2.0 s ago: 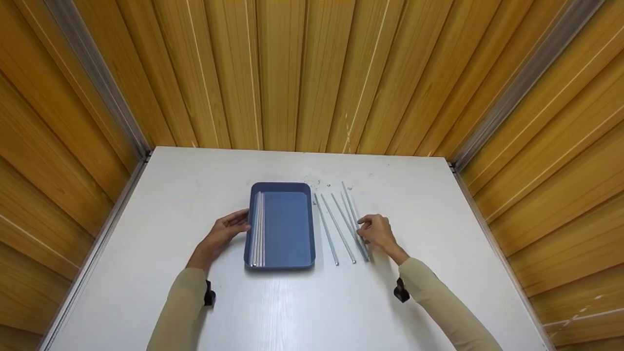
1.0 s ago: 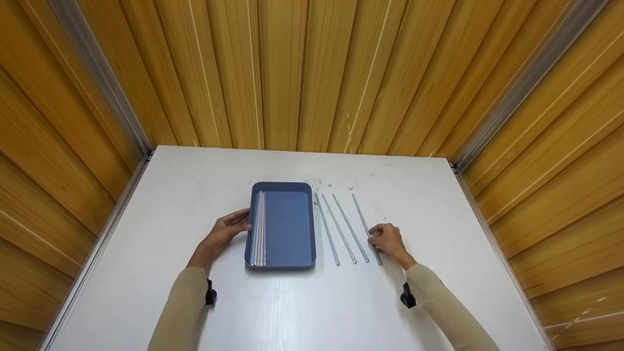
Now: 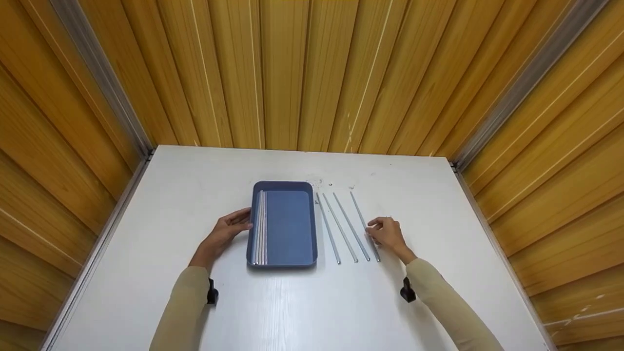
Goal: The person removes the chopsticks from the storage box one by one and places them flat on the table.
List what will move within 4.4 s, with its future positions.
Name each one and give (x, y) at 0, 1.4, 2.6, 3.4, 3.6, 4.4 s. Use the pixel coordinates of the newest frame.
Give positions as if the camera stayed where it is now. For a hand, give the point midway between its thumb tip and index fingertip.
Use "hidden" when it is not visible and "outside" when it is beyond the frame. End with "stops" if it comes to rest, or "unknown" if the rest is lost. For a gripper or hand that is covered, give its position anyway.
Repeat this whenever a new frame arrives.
purple chopstick: (265, 227) (265, 227) (266, 228) (274, 228) (274, 228) (285, 214)
right hand: (373, 231) (290, 208) (272, 226) (279, 226) (278, 226) (291, 215)

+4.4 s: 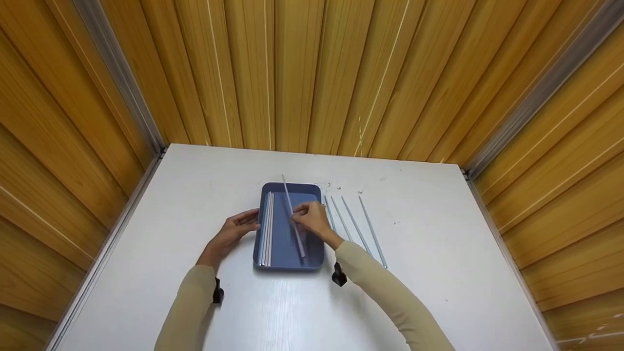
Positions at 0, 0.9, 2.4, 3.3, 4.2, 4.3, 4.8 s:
purple chopstick: (293, 216) (340, 218) (390, 235) stops
right hand: (299, 218) (345, 219) (394, 234) (392, 233) (359, 219) (351, 220) (315, 216)

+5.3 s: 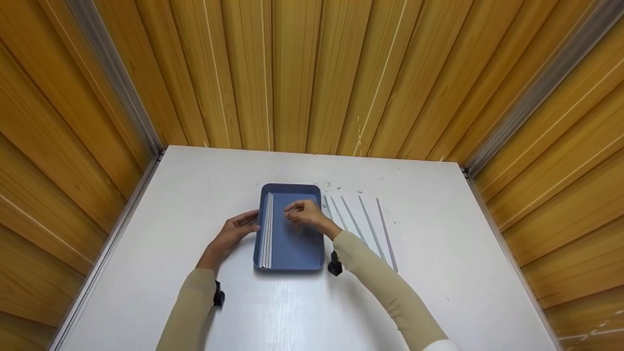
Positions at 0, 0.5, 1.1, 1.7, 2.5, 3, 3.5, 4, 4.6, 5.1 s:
pink chopstick: (271, 230) (271, 230) (271, 230) (272, 230) (280, 229) (285, 225) (298, 223) (319, 223) (361, 222) (390, 230)
right hand: (290, 217) (281, 225) (277, 229) (279, 229) (283, 227) (289, 223) (300, 222) (322, 221) (366, 222) (394, 227)

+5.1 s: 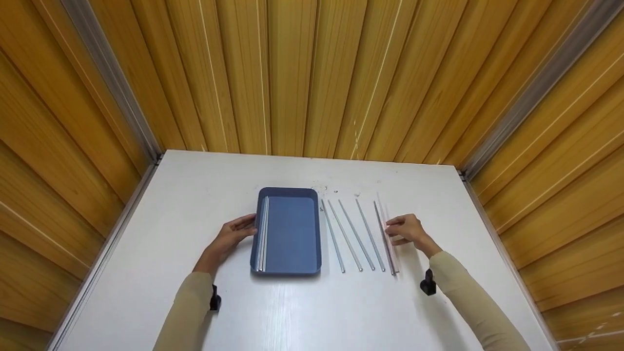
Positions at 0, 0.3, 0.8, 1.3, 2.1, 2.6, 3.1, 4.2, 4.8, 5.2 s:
right hand: (391, 230) (399, 234) (397, 240) (398, 235) (363, 225) (324, 222) (294, 228) (272, 240) (276, 241) (280, 239)

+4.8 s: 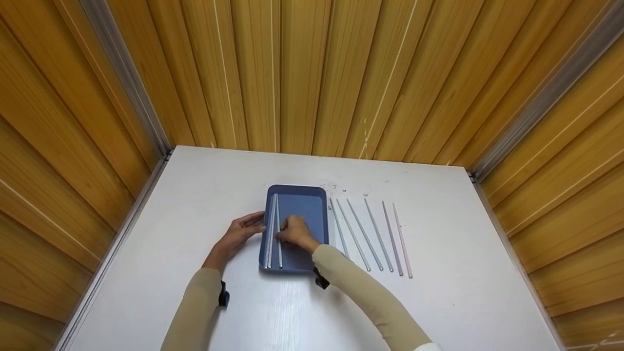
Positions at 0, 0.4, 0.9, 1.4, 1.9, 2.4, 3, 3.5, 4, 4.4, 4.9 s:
pale green chopstick: (279, 231) (283, 230) (293, 223) (308, 220) (331, 209) (364, 214) (394, 223) (413, 234) (415, 240) stops
right hand: (284, 239) (289, 237) (300, 229) (313, 222) (337, 220) (370, 222) (400, 231) (419, 239) (420, 244) stops

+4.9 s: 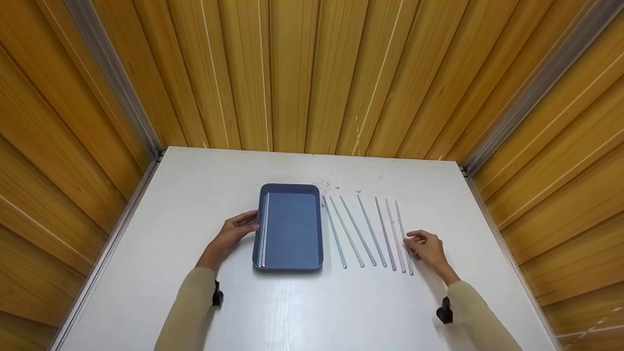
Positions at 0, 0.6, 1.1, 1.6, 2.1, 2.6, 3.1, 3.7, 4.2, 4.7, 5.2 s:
pink chopstick: (266, 230) (266, 230) (266, 230) (266, 230) (266, 230) (266, 230) (268, 229) (274, 229) (277, 228) (284, 223) (297, 222)
right hand: (411, 240) (377, 222) (330, 213) (293, 219) (276, 229) (273, 232) (274, 235) (278, 235) (283, 235) (289, 230) (301, 228)

